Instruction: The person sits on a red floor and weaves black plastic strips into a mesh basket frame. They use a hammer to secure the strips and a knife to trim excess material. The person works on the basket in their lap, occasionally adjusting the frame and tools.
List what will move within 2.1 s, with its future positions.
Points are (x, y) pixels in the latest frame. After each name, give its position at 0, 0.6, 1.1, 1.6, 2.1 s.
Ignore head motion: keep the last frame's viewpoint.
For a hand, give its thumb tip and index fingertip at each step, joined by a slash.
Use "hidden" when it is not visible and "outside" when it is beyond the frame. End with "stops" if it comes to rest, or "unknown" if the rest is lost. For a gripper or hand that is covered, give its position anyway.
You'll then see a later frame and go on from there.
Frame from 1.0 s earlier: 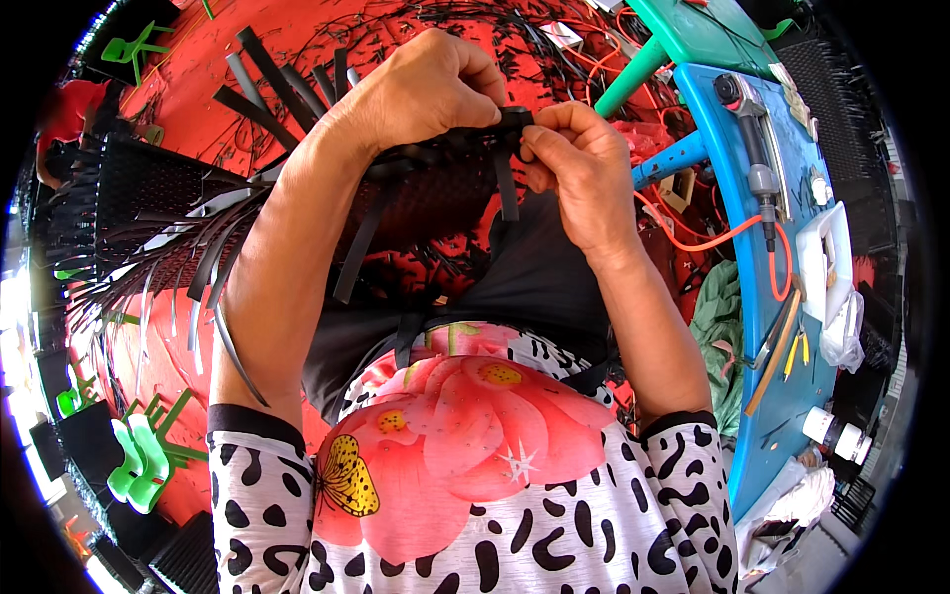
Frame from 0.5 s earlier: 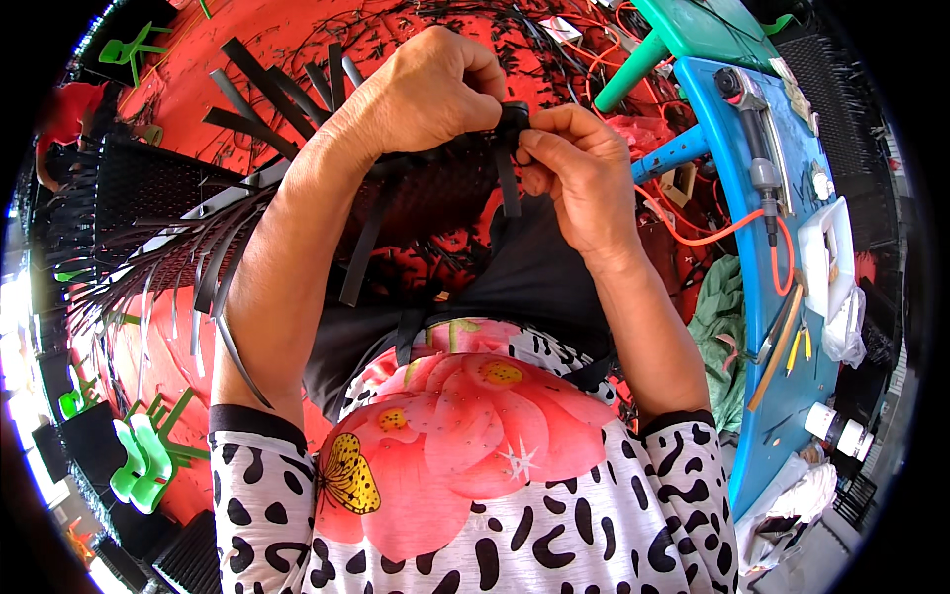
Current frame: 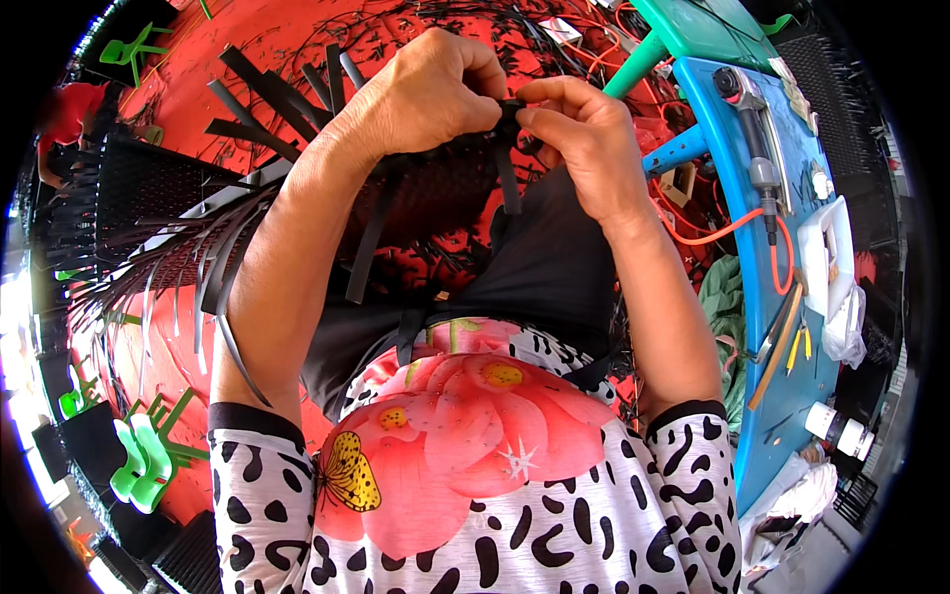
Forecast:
black woven basket frame: (423, 189) (423, 188) (420, 191) (426, 217) (424, 220)
left hand: (487, 107)/(489, 99) (481, 110)/(485, 95) (482, 115)/(479, 99) (480, 128)/(493, 103) (475, 123)/(486, 103)

